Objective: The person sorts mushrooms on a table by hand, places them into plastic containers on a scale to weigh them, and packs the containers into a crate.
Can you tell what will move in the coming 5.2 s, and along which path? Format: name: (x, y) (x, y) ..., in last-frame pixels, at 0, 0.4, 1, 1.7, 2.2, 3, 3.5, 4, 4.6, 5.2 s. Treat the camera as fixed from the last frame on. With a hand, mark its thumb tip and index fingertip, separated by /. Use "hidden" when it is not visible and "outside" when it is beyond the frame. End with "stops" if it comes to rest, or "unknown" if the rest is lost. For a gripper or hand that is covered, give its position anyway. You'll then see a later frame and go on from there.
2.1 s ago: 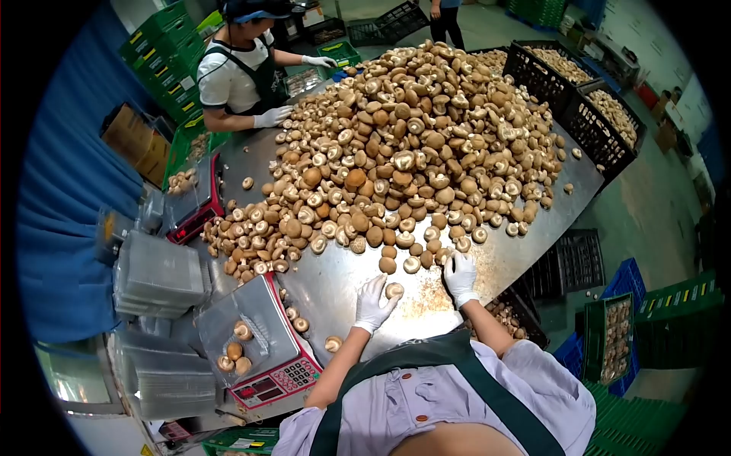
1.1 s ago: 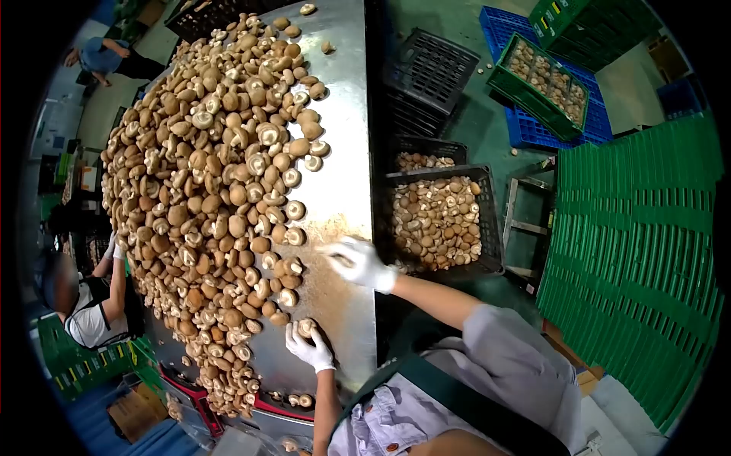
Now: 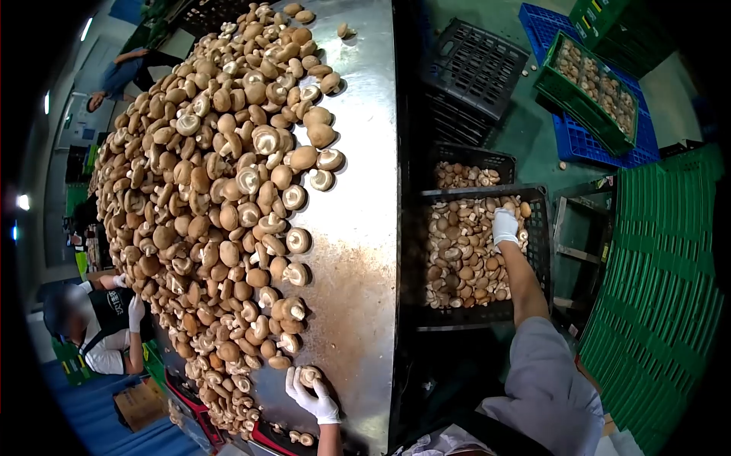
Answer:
left hand: (314, 378)/(299, 371) (313, 378)/(299, 371) (315, 377)/(299, 370) (316, 378)/(297, 373) (316, 382)/(296, 376) (229, 342)/(208, 336) (280, 398)/(258, 400) (291, 398)/(265, 396) (307, 433)/(289, 432) (309, 419)/(284, 423)
right hand: (497, 215)/(498, 215) (493, 228)/(492, 220) (464, 208)/(471, 211) (453, 183)/(458, 164) (262, 339)/(254, 325) (191, 336)/(172, 312) (255, 415)/(222, 397) (239, 363)/(217, 344) (274, 369)/(259, 362) (300, 377)/(276, 361)

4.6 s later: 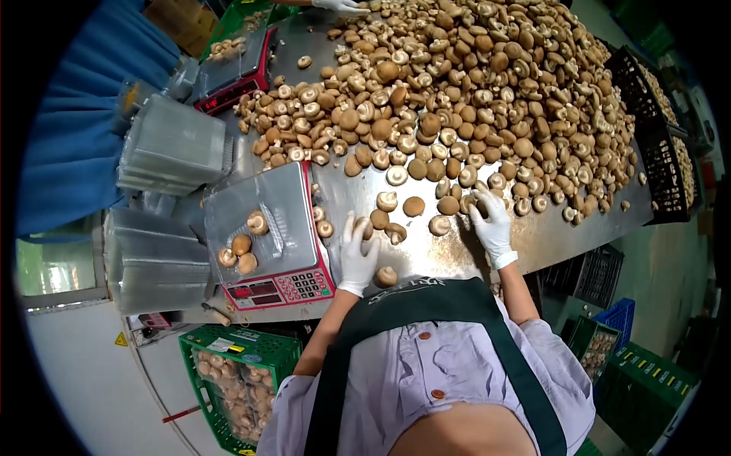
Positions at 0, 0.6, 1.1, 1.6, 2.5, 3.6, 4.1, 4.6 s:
round mushroom with pale stem: (386, 276) (386, 276) (386, 276) (386, 276) (386, 276) (386, 276) (410, 275) (426, 275)
brown-capped mushroom: hidden hidden hidden hidden hidden (451, 232) (520, 240) (579, 274)
left hand: (377, 240)/(366, 220) (390, 236)/(369, 209) (380, 239)/(373, 219) (399, 212)/(389, 185) (416, 238)/(407, 209) (384, 289)/(382, 245) (411, 255)/(416, 232) (367, 226)/(348, 207)
right hand: (472, 207)/(476, 193) (438, 219)/(454, 196) (449, 228)/(448, 208) (408, 184)/(406, 166) (454, 200)/(453, 189) (446, 240)/(454, 224) (528, 240)/(521, 233) (582, 274)/(586, 267)

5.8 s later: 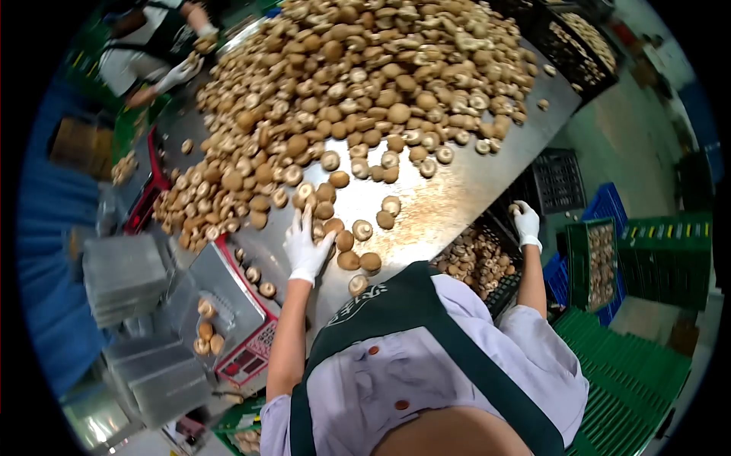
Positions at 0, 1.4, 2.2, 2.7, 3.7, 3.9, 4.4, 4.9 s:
handful of brown mushrooms: (337, 234) (335, 245) (338, 249) (338, 249) (338, 249) (338, 249) (346, 244) (350, 238)
small pale mushroom: hidden (365, 215) (521, 220) hidden hidden hidden hidden hidden
small tan mushroom: hidden (388, 244) (388, 244) (389, 242) (389, 222) hidden hidden hidden
left hand: (334, 234)/(309, 206) (346, 272)/(306, 236) (345, 285)/(305, 247) (354, 290)/(314, 250) (355, 289)/(316, 253) (353, 289)/(315, 253) (356, 282)/(342, 254) (344, 267)/(331, 246)
right hand: (515, 207)/(515, 201) (365, 224)/(363, 206) (515, 219)/(522, 213) (392, 257)/(397, 228) (405, 227)/(392, 214) (377, 234)/(365, 221) (383, 235)/(384, 233) (393, 233)/(395, 229)

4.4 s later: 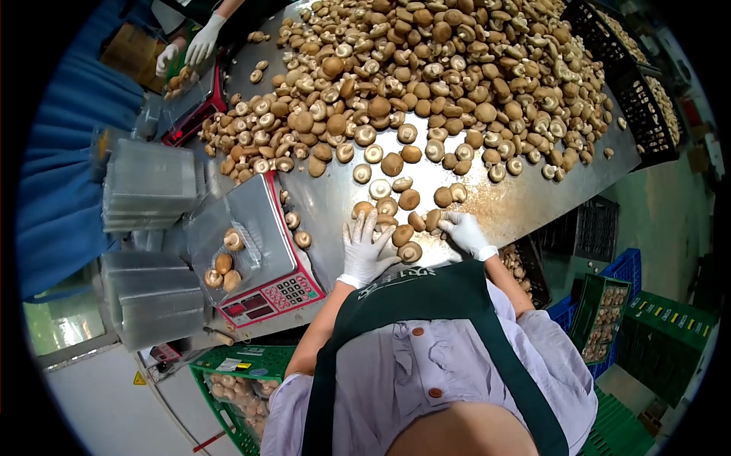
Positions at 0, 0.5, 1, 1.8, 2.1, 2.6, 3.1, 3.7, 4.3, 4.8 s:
handful of brown mushrooms: (402, 219) (409, 214) (403, 217) (404, 210) (397, 206) (392, 199) (388, 202) (385, 213) (292, 231) (216, 262)
left hand: (398, 259)/(395, 227) (393, 241)/(388, 216) (389, 247)/(356, 205) (405, 235)/(378, 193) (397, 226)/(375, 187) (382, 204)/(374, 190) (388, 208)/(379, 194) (387, 213)/(373, 201) (299, 240)/(280, 224) (216, 260)/(195, 259)
right hand: (438, 222)/(439, 221) (449, 223)/(450, 219) (429, 236)/(446, 186) (415, 232)/(420, 188) (406, 224)/(410, 185) (389, 216)/(393, 182) (386, 218)/(392, 184) (381, 224)/(382, 198) (299, 240)/(283, 204) (232, 251)/(204, 241)

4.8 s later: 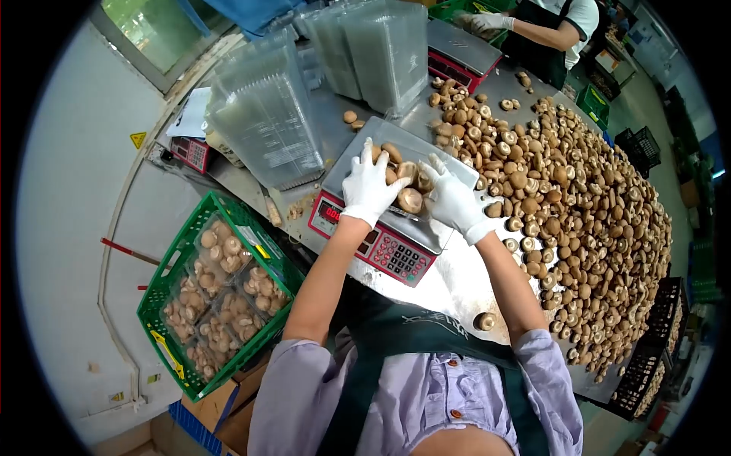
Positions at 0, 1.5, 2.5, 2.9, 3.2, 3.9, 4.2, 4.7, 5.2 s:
left hand: (406, 182)/(384, 155) (368, 160)/(368, 147) (399, 205)/(410, 174) (399, 203)/(416, 177) (403, 204)/(413, 173) (396, 176)/(401, 162) (392, 178)/(400, 162) (394, 177)/(397, 159) (403, 178)/(404, 156)
right hand: (433, 196)/(422, 162) (426, 206)/(440, 186) (483, 243)/(487, 237) (481, 246)/(493, 240) (481, 246)/(493, 240) unknown

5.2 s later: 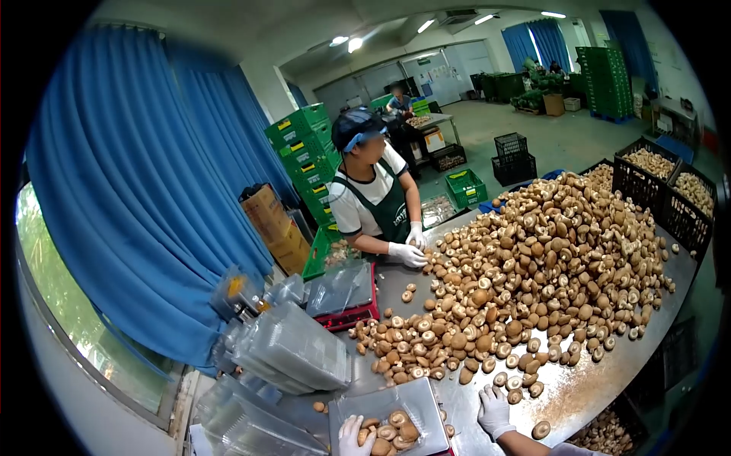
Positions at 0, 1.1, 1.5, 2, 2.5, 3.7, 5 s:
left hand: (373, 431)/(361, 419) (408, 436)/(401, 420) (413, 439)/(402, 420) (415, 440)/(402, 418) (413, 438)/(401, 418) (400, 435)/(407, 418) (489, 418)/(479, 417)
right hand: (482, 403)/(482, 394) (510, 398)/(508, 386) (503, 403)/(499, 398) (503, 403)/(498, 397) (502, 401)/(499, 397) (477, 407)/(481, 386) (503, 366)/(504, 359)

